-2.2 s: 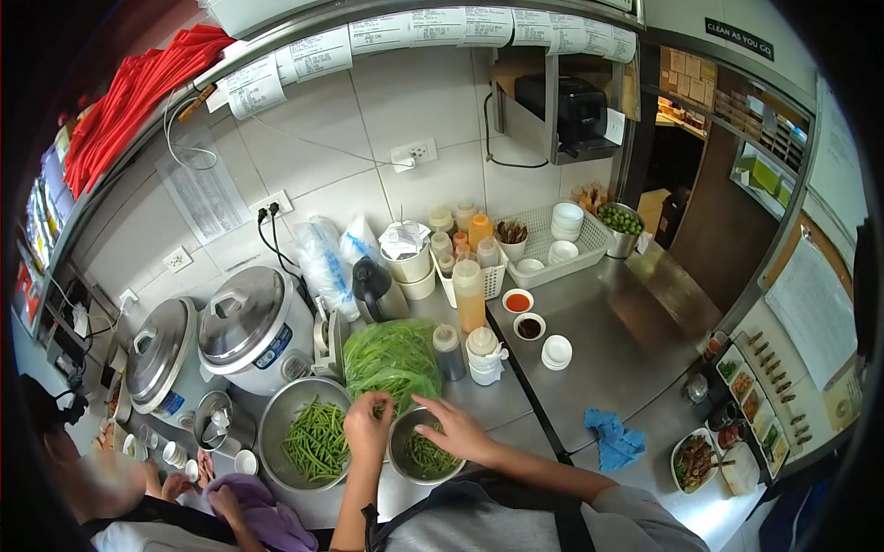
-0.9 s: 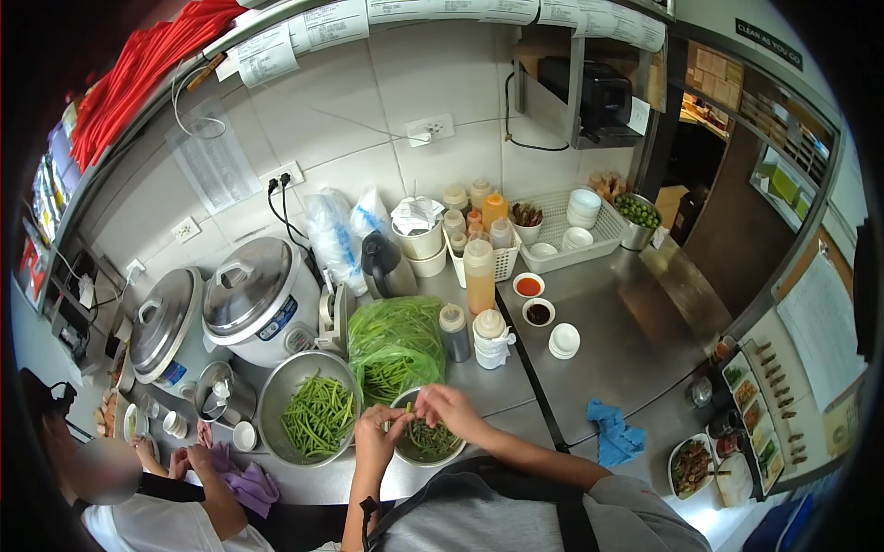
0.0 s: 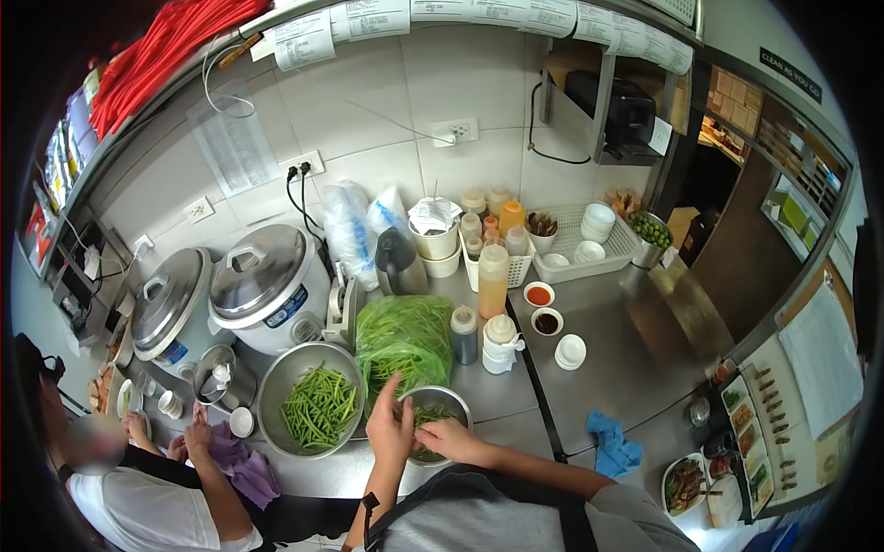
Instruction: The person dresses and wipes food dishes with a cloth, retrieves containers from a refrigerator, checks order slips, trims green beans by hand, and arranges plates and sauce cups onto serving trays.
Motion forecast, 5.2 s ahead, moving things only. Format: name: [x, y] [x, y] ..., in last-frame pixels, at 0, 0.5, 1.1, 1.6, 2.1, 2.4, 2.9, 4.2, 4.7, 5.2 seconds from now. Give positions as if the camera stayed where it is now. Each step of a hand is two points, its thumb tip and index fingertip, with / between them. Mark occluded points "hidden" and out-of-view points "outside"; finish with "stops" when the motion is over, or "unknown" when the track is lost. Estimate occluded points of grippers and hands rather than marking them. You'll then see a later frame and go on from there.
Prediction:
left hand: [406, 401]/[396, 381] [394, 402]/[401, 396] [343, 396]/[343, 385] [418, 371]/[409, 375] [411, 398]/[414, 407] [411, 413]/[420, 417] [416, 422]/[415, 419] [355, 420]/[347, 406] [407, 407]/[409, 391] [387, 375]/[379, 360]
right hand: [414, 434]/[417, 443] [409, 439]/[412, 445] [440, 417]/[431, 420] [444, 419]/[429, 421] [426, 425]/[422, 429] [422, 432]/[421, 445] [441, 405]/[434, 416] [428, 421]/[414, 421] [428, 370]/[423, 347] [445, 381]/[436, 353]

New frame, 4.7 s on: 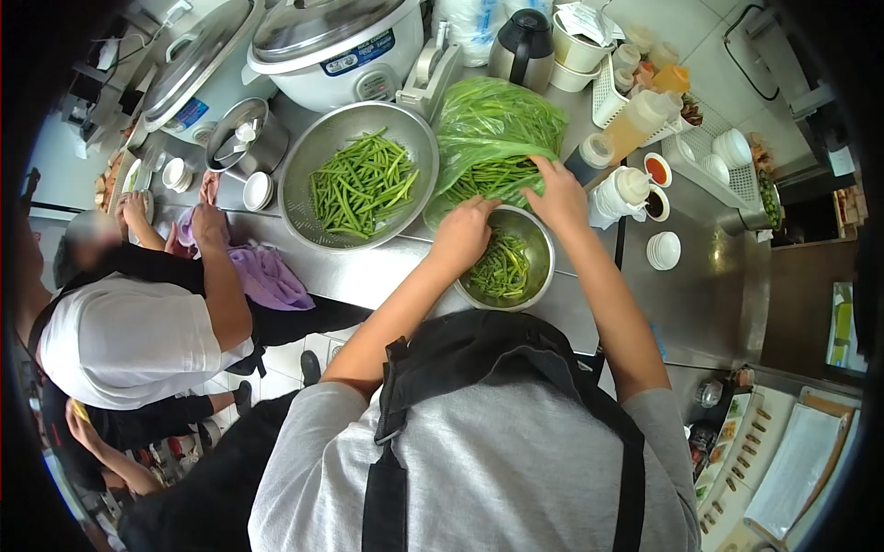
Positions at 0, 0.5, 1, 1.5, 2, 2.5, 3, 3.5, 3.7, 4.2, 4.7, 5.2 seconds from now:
green bean: hidden hidden hidden [497, 213] [505, 231] [500, 239] [506, 221] [494, 230] [497, 234] hidden hidden hidden
left hand: [486, 223]/[495, 203] [472, 171]/[468, 150] [480, 179]/[472, 152] [490, 203]/[490, 172] [495, 240]/[499, 227] [497, 245]/[503, 230] [493, 219]/[505, 217] [487, 211]/[508, 216] [489, 224]/[497, 223] [389, 174]/[374, 150] [506, 187]/[504, 179] [502, 242]/[498, 233]
right hand: [529, 187]/[533, 157] [540, 209]/[541, 171] [521, 187]/[517, 175] [504, 227]/[510, 245] [519, 224]/[508, 249] [516, 245]/[517, 237] [527, 237]/[519, 233] [494, 253]/[483, 256] [501, 251]/[491, 255] [514, 258]/[513, 253] [539, 230]/[529, 230] [531, 230]/[520, 238]

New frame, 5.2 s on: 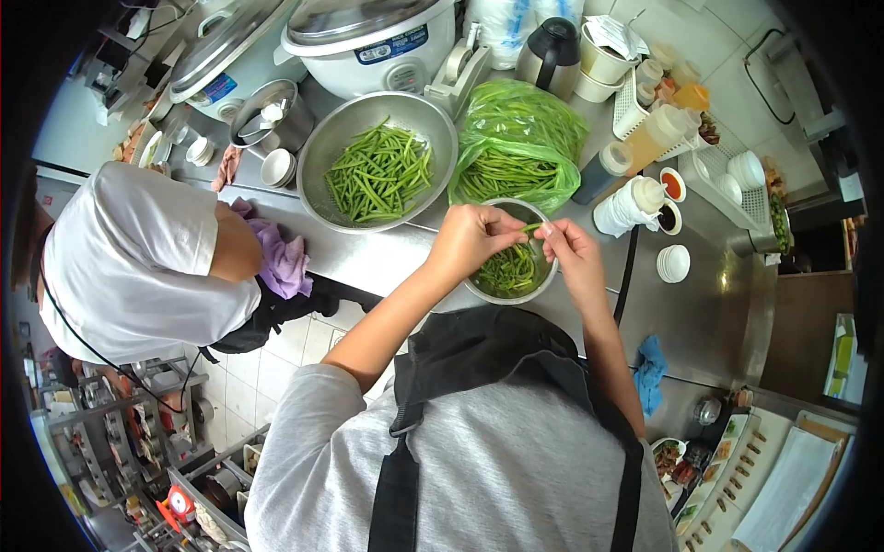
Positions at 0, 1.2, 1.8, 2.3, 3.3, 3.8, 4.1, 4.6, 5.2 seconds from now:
green bean: hidden hidden hidden hidden hidden [534, 167] [556, 198] [546, 217] [531, 212]
left hand: [520, 236]/[516, 227] [466, 163]/[468, 149] [533, 164]/[526, 162] [532, 164]/[524, 159] [516, 177]/[504, 171] [521, 172]/[524, 163] [539, 198]/[559, 184] [536, 218]/[547, 203] [525, 212]/[533, 206]
right hand: [548, 226]/[538, 234] [509, 256]/[510, 252] [527, 245]/[530, 243] [531, 241]/[531, 239] [549, 235]/[547, 234] [557, 230]/[555, 224] [584, 204]/[571, 203] [553, 226]/[549, 228] [542, 237]/[533, 229]

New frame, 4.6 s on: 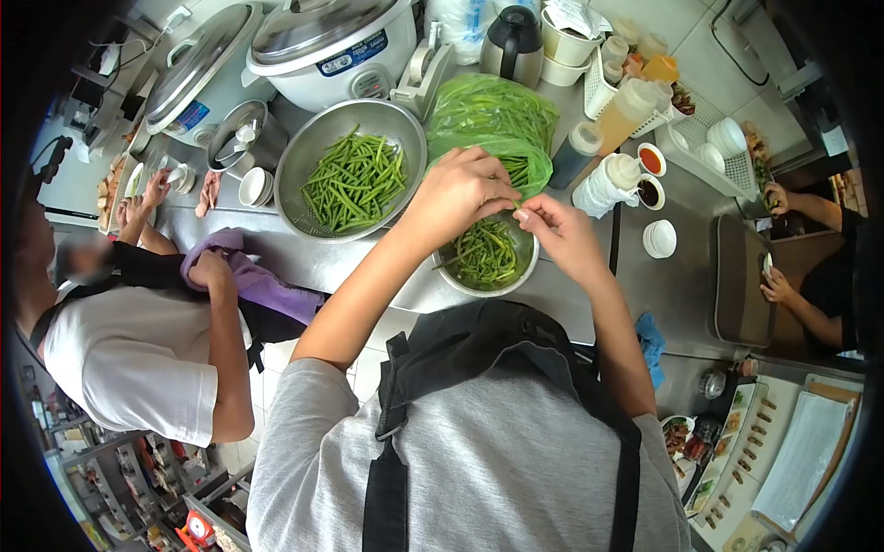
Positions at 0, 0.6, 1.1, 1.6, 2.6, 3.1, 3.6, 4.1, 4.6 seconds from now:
green bean: [517, 206] [501, 202] [503, 204] [499, 208] [428, 183] hidden hidden hidden hidden
green bean: hidden hidden hidden hidden hidden hidden hidden [497, 198] [511, 220]
left hand: [505, 208]/[515, 191] [494, 203]/[502, 196] [495, 208]/[495, 205] [488, 216]/[487, 208] [418, 187]/[426, 182] [471, 177]/[469, 170] [461, 160]/[465, 150] [516, 181]/[525, 188] [480, 217]/[478, 212]
right hand: [525, 213]/[522, 217] [515, 226]/[506, 219] [527, 210]/[510, 213] [540, 210]/[524, 206] [516, 229]/[501, 231] [496, 255]/[498, 242] [504, 196]/[503, 185] [539, 209]/[533, 190] [521, 262]/[516, 251]

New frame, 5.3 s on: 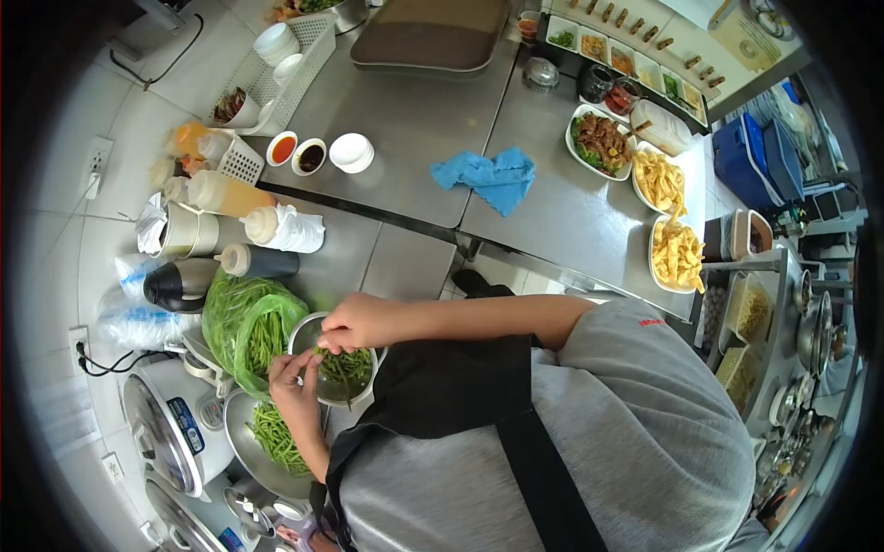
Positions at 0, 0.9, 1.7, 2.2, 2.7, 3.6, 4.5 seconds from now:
blue cloth: [488, 178] [488, 178] [488, 178] [503, 178] [450, 310] [759, 242] [666, 233]
white square dish of fried food: [677, 255] [677, 255] [677, 255] [677, 255] [677, 255] [677, 255] [563, 215]
green bean: [312, 355] [311, 389] [272, 433] hidden hidden hidden hidden
left hand: [314, 359]/[308, 351] [277, 379]/[283, 382] [272, 438]/[272, 429] [274, 431]/[278, 426] [448, 329]/[438, 302] [639, 264]/[633, 241] [535, 246]/[526, 228]
right hand: [326, 341]/[338, 344] [320, 385]/[332, 390] [327, 398]/[317, 395] [447, 185]/[455, 174] [457, 317]/[456, 306] [781, 225]/[765, 211] [642, 229]/[650, 203]

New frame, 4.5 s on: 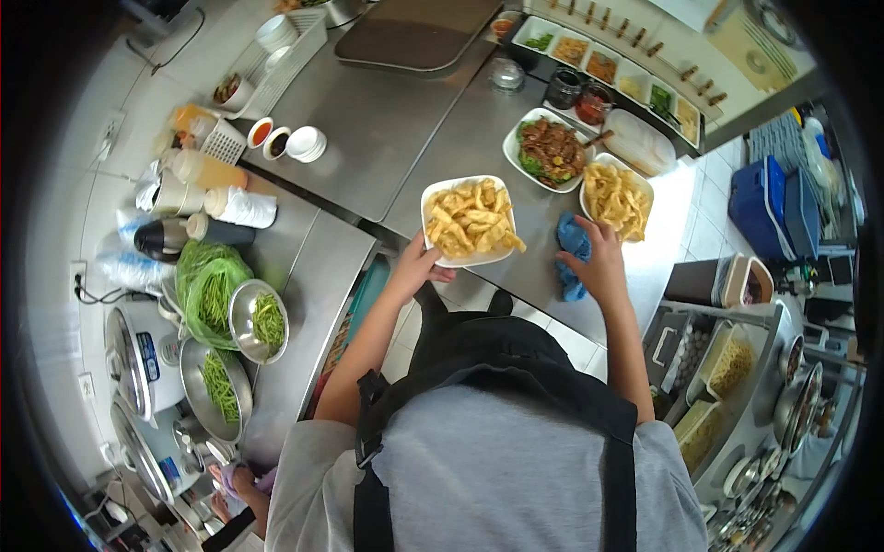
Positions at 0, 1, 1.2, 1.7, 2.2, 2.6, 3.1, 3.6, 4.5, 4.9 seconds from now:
blue cloth: [572, 254] [510, 265] [510, 265] [546, 270] [486, 202] [499, 220] [509, 269] [504, 239] [520, 266] [530, 256]
white square dish of fried food: [470, 221] [449, 217] [451, 215] [457, 216] [447, 233] [439, 235] [443, 238] [450, 235] [460, 234] [476, 228]
left hand: [441, 250]/[442, 231] [449, 251]/[439, 231] [448, 252]/[443, 235] [415, 207]/[412, 208] [443, 188]/[444, 184] [429, 195]/[431, 186] [406, 248]/[401, 240] [414, 254]/[415, 242] [431, 261]/[434, 253] [443, 259]/[449, 249]
right hand: [567, 248]/[583, 221] [472, 197]/[470, 185] [477, 193]/[481, 178] [563, 254]/[565, 247] [506, 183]/[504, 179] [497, 201]/[488, 200] [507, 244]/[505, 241] [501, 193]/[508, 191] [506, 256]/[512, 247] [527, 218]/[515, 209]

